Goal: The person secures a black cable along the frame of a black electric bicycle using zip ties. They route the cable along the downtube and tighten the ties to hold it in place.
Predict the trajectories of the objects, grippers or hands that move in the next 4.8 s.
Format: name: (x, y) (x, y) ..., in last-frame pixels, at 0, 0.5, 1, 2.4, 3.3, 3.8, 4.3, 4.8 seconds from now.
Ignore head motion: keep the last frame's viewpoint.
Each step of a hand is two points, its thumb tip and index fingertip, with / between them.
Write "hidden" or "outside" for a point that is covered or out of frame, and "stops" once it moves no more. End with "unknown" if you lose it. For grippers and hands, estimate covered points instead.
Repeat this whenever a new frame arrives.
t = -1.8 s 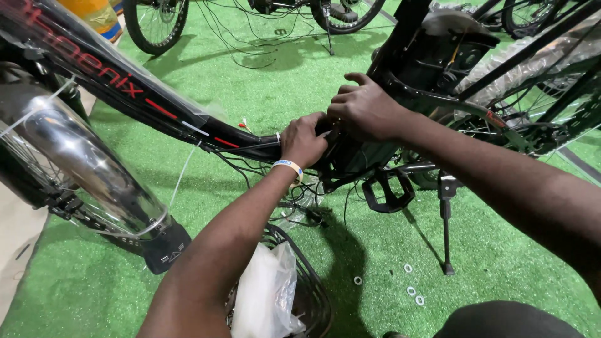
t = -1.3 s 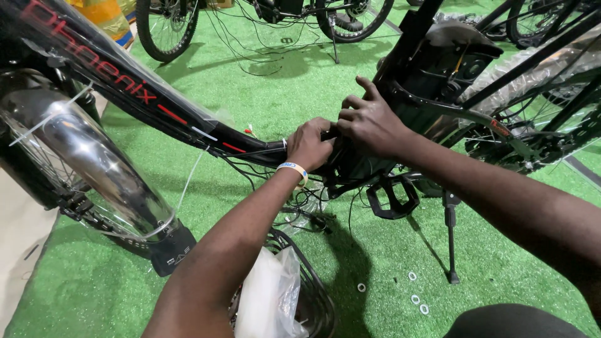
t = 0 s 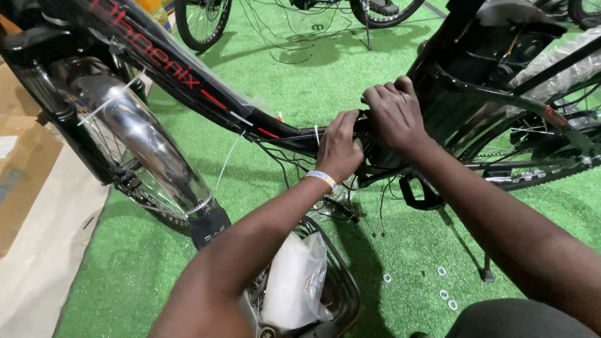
black spiral cable wrap: hidden (305, 208) (303, 202) (372, 213) (359, 203) (294, 210) (254, 137) (212, 126)
bundle of thin black cables: (282, 160) (282, 160) (276, 153) (304, 175) (308, 171) stops
left hand: (354, 141)/(359, 113) (293, 173)/(269, 158) (285, 152)/(277, 150) (321, 205)/(316, 196) (334, 174)/(322, 155) (260, 172)/(262, 158) (129, 70)/(142, 77) (116, 55)/(99, 44)
right hand: (367, 112)/(369, 102) (309, 189)/(308, 176) (300, 195)/(299, 188) (381, 239)/(385, 235) (367, 214)/(358, 207) (338, 238)/(319, 208) (211, 107)/(204, 111) (198, 121)/(196, 122)

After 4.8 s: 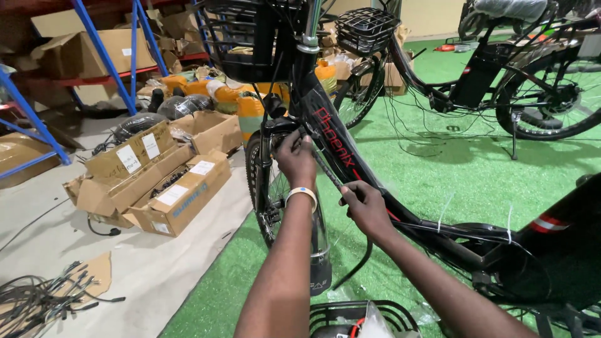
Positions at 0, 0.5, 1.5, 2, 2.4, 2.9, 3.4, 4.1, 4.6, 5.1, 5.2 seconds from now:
black spiral cable wrap: (349, 195) (356, 203) (373, 212) (368, 216) (419, 203) (452, 233) (456, 233) (461, 300) outside outside outside
left hand: (307, 138)/(301, 131) (307, 127)/(300, 124) (306, 128)/(299, 128) (292, 140)/(292, 141) (302, 199)/(301, 198) (311, 228)/(310, 224) (323, 233)/(321, 229) (389, 268)/(384, 272) (429, 294)/(424, 298) (464, 315)/(465, 313) (467, 324)/(463, 317)
right hand: (341, 190)/(339, 190) (361, 205)/(360, 201) (375, 221)/(379, 223) (380, 226)/(382, 222) (470, 207)/(469, 207) (504, 242)/(503, 236) (514, 241)/(513, 238) (476, 303)/(472, 299) (463, 313)/(445, 319) outside (487, 331)/outside

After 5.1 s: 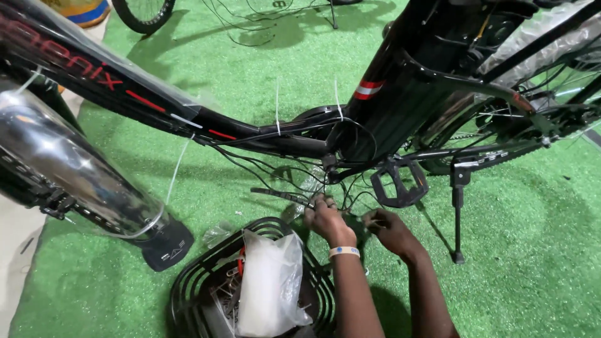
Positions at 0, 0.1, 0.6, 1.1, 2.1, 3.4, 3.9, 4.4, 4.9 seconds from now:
black spiral cable wrap: (349, 216) (340, 220) (329, 194) (408, 149) (483, 162) (337, 204) (294, 187) (291, 191) (295, 201)
bundle of thin black cables: (249, 163) (249, 163) (249, 163) (249, 163) (263, 164) (231, 161) (219, 159) (221, 159) (229, 151)
black pedal with orange reflector: (399, 183) (399, 183) (399, 183) (396, 187) (389, 176) stops
left hand: (319, 200)/(319, 198) (323, 206)/(319, 201) (326, 209)/(328, 204) (367, 153)/(368, 148) (281, 163)/(266, 165) (225, 159)/(229, 151) (217, 159)/(218, 153) (219, 164)/(221, 159) (229, 151)/(228, 150)
right hand: (363, 226)/(362, 218) (335, 211)/(341, 212) (331, 198)/(322, 189) (388, 156)/(393, 144) (450, 158)/(480, 144) (321, 218)/(321, 211) (234, 140)/(221, 138) (254, 144)/(253, 137) (245, 151)/(243, 151)

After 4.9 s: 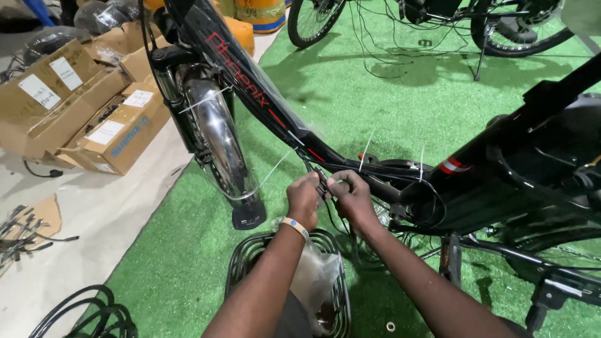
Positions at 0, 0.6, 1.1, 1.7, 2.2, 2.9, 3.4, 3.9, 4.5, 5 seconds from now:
black spiral cable wrap: (353, 235) (358, 242) (352, 237) (353, 237) (349, 244) (356, 245) (375, 250) (382, 251) (389, 269) (398, 274)
bundle of thin black cables: (316, 178) (319, 179) (327, 180) (331, 183) (333, 188) (334, 189) (341, 186) (342, 189) (341, 189) (349, 197)
left hand: (319, 173)/(319, 171) (328, 178)/(327, 173) (333, 179)/(334, 171) (336, 180)/(337, 176) (336, 174)/(338, 172) (336, 179)/(342, 182) (343, 176)/(347, 181) (351, 188)/(352, 187) (361, 187)/(344, 187) (355, 194)/(355, 195)
right hand: (329, 180)/(328, 179) (332, 187)/(323, 169) (331, 194)/(334, 177) (340, 192)/(341, 176) (333, 186)/(332, 172) (338, 184)/(337, 180) (346, 182)/(346, 176) (351, 188)/(347, 186) (364, 189)/(362, 186) (367, 191)/(370, 190)

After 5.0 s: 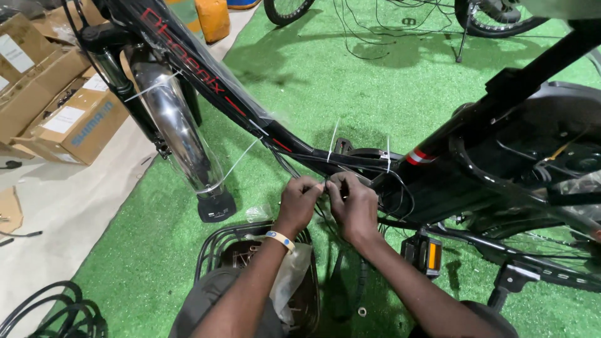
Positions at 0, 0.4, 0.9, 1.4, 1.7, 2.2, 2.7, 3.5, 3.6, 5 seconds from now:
black spiral cable wrap: (362, 268) (341, 254) (348, 255) (329, 250) (331, 251) (330, 252) (335, 251) (334, 251) stops
bundle of thin black cables: (314, 190) (313, 188) (295, 185) (292, 174) (294, 173) (297, 174) (298, 177) (287, 178) stops
left hand: (322, 185)/(322, 186) (316, 185)/(318, 183) (281, 183)/(272, 176) (286, 178)/(287, 174) (289, 176)/(286, 165) (293, 178)/(296, 176) (293, 175)/(298, 179) (286, 180)/(292, 177) (279, 180)/(286, 181) (279, 181)/(284, 190)
right hand: (332, 183)/(335, 182) (330, 194)/(328, 190) (318, 181)/(321, 179) (302, 183)/(306, 181) (306, 181)/(306, 180) (308, 181)/(308, 182) (306, 180)/(309, 181) (299, 191)/(295, 179) (299, 192)/(293, 179) (296, 190)/(297, 185)

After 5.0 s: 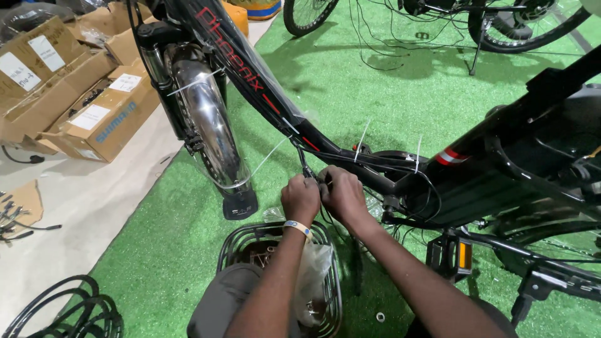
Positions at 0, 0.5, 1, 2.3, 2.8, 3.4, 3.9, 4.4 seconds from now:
black spiral cable wrap: (356, 252) (356, 252) (352, 254) (362, 261) (355, 259) (371, 272) (378, 269) (363, 263)
left hand: (306, 178)/(309, 188) (316, 184)/(318, 186) (312, 185)/(313, 193) (311, 177)/(319, 184) (314, 178)/(315, 167) (315, 184)/(305, 175) (318, 188)/(322, 186) (329, 193)/(329, 194)
right hand: (323, 187)/(324, 182) (327, 189)/(333, 191) (326, 199)/(328, 189) (333, 179)/(332, 186) (335, 179)/(335, 185) (325, 193)/(331, 193) (329, 191)/(330, 188) (325, 187)/(325, 188)

